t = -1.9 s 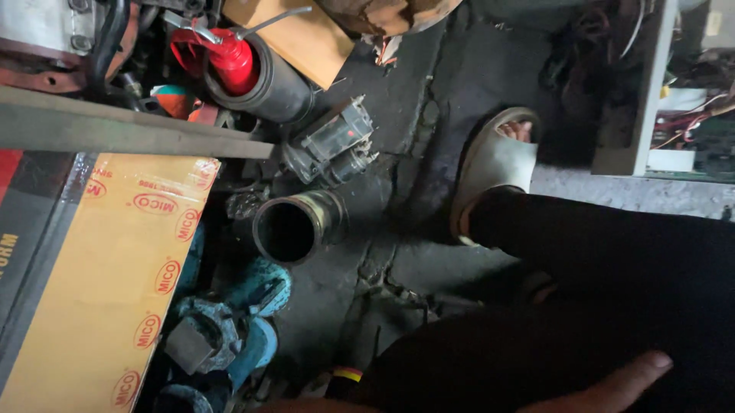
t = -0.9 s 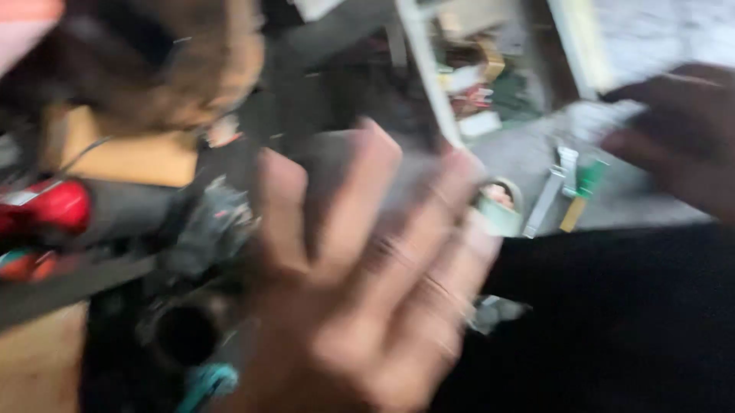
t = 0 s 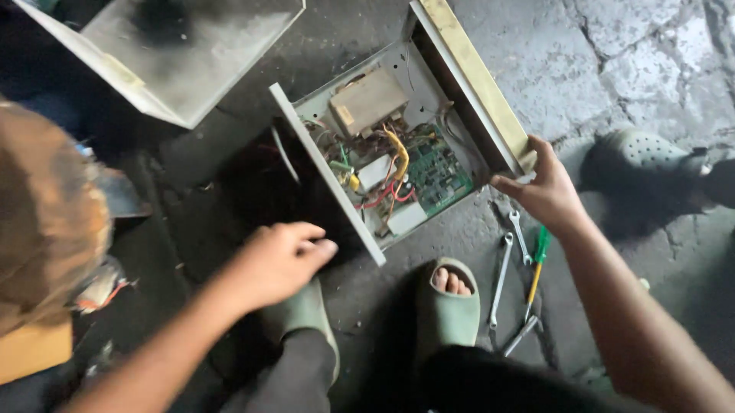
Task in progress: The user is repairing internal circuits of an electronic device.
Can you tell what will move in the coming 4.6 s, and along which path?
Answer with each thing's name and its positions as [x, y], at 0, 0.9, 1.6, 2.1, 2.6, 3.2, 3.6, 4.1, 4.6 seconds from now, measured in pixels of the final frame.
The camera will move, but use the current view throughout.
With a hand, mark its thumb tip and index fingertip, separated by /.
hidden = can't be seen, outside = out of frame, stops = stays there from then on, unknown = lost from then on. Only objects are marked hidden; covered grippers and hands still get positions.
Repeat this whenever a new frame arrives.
open metal electronic device chassis: [402, 135] [413, 163] [425, 162] [414, 163] [407, 165] stops
left hand: [331, 247]/[320, 234] [345, 239]/[327, 231] [358, 326]/[350, 263] [368, 327]/[338, 260] [337, 242]/[342, 206] [349, 247]/[352, 208] [349, 245]/[349, 204] [349, 229]/[349, 221] [375, 223]/[373, 202]
right hand: [494, 180]/[526, 140] [493, 240]/[521, 227] [489, 248]/[528, 231] [481, 249]/[518, 228] [482, 251]/[518, 231] [478, 237]/[508, 189] [391, 226]/[395, 215] [394, 217]/[393, 199] [396, 223]/[390, 191]

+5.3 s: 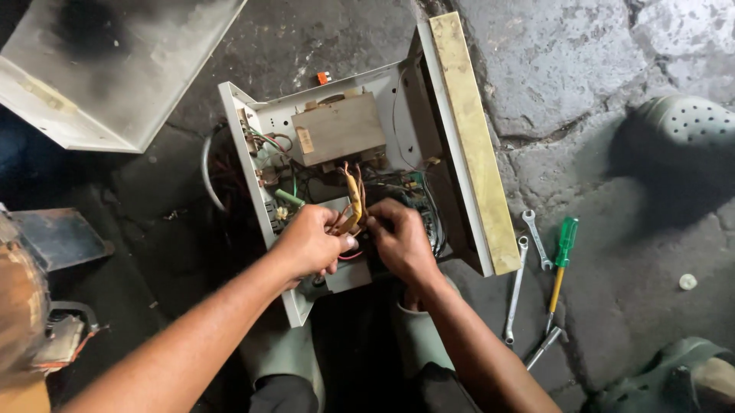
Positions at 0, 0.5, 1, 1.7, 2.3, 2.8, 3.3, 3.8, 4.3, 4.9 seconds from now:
left hand: [355, 242]/[353, 239] [354, 246]/[348, 246] [349, 259]/[346, 235] [339, 265]/[342, 236] [322, 267]/[325, 259] [344, 269]/[339, 272] [343, 270]/[334, 271] [337, 267]/[340, 264] [337, 251]/[340, 259] [355, 259]/[347, 262]
right hand: [368, 220]/[366, 218] [365, 223]/[360, 226] [387, 263]/[381, 246] [380, 237]/[373, 229] [380, 268]/[380, 259] [366, 284]/[360, 275] [385, 257]/[382, 247] [359, 282]/[360, 274] [364, 293]/[367, 290] [384, 288]/[383, 282]

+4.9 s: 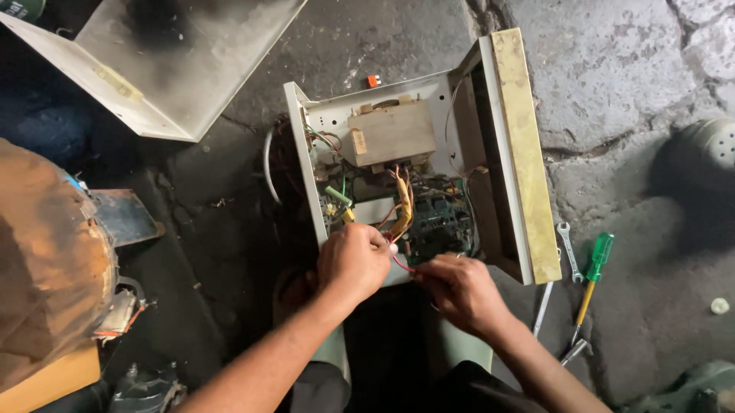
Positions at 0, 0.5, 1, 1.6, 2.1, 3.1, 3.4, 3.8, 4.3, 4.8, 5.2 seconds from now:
left hand: [395, 249]/[386, 252] [397, 249]/[387, 249] [410, 257]/[387, 245] [404, 254]/[388, 232] [400, 246]/[393, 254] [396, 241]/[389, 231] [401, 246]/[396, 233] [404, 246]/[396, 243] [401, 241]/[392, 234] [393, 240]/[395, 213] [396, 240]/[398, 214]
right hand: [423, 279]/[421, 273] [427, 225]/[420, 217] [420, 223]/[415, 215] [417, 217]/[406, 210] [420, 216]/[409, 211] [415, 223]/[403, 212] [421, 230]/[409, 217] [417, 222]/[411, 200] [417, 218]/[409, 206] [403, 224]/[395, 213] [402, 221]/[394, 211]

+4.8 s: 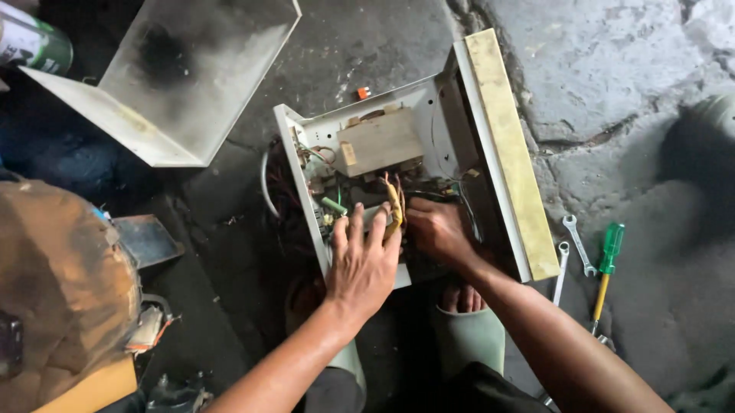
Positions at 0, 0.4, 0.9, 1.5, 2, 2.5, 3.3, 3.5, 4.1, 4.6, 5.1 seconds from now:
left hand: [392, 245]/[393, 219] [396, 245]/[396, 220] [396, 247]/[395, 225] [395, 248]/[397, 223] [395, 247]/[394, 230] [228, 285]/[205, 271] [59, 351]/outside [32, 346]/outside [45, 336]/outside [51, 337]/outside [33, 348]/outside

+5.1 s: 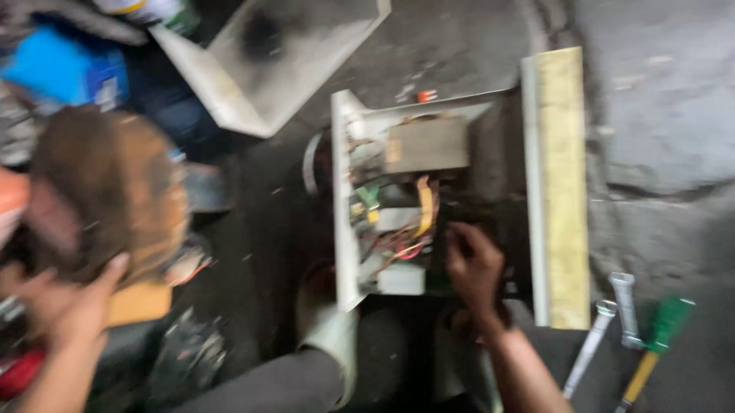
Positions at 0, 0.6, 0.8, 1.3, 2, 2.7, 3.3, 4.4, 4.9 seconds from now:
green-handled screwdriver with yellow shaft: [651, 356] [651, 356] [651, 356] [651, 356] [651, 356] [651, 356] [651, 356] [693, 361] [616, 389]
left hand: [120, 263]/[54, 253] [415, 270]/[417, 236] [433, 263]/[430, 219] [431, 255]/[427, 254] [426, 258]/[424, 254] [427, 262]/[425, 257] [458, 281]/[468, 264] [470, 262]/[469, 261] [449, 258]/[448, 256]
right hand: [452, 233]/[455, 224] [456, 241]/[455, 230] [458, 242]/[451, 229] [467, 226]/[468, 220] [467, 230]/[467, 223] [469, 267]/[461, 263] [468, 287]/[468, 277] [674, 369]/[679, 368] [616, 411]/[626, 373]

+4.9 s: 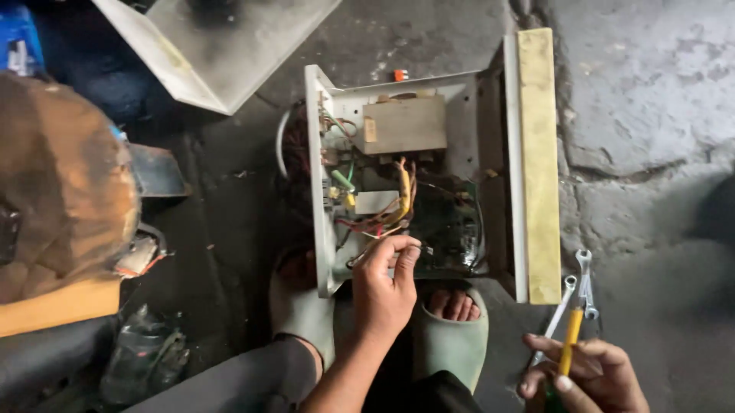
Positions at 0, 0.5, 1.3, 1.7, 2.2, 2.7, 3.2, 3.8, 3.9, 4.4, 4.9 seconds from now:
green-handled screwdriver with yellow shaft: [565, 361] [475, 312] [472, 288] [476, 279] [472, 283] [455, 298] [486, 299] [506, 347] [505, 345] [480, 308] [481, 318]
left hand: [413, 244]/[411, 241] [357, 184]/[363, 193] [435, 242]/[435, 245] [452, 247]/[451, 244] [454, 255]/[455, 257] [442, 247]/[446, 243] [445, 244]/[449, 247] [449, 240]/[452, 237] [448, 243]/[450, 241] [445, 256]/[443, 256] [408, 214]/[406, 219]
right hand: [563, 381]/[573, 346] [471, 318]/[475, 281] [476, 286]/[462, 274] [479, 287]/[479, 271] [477, 292]/[476, 276] [459, 299]/[455, 285] [474, 309]/[467, 295] [473, 319]/[467, 332] [472, 318]/[464, 331] [466, 305]/[466, 296] [461, 317]/[463, 312]

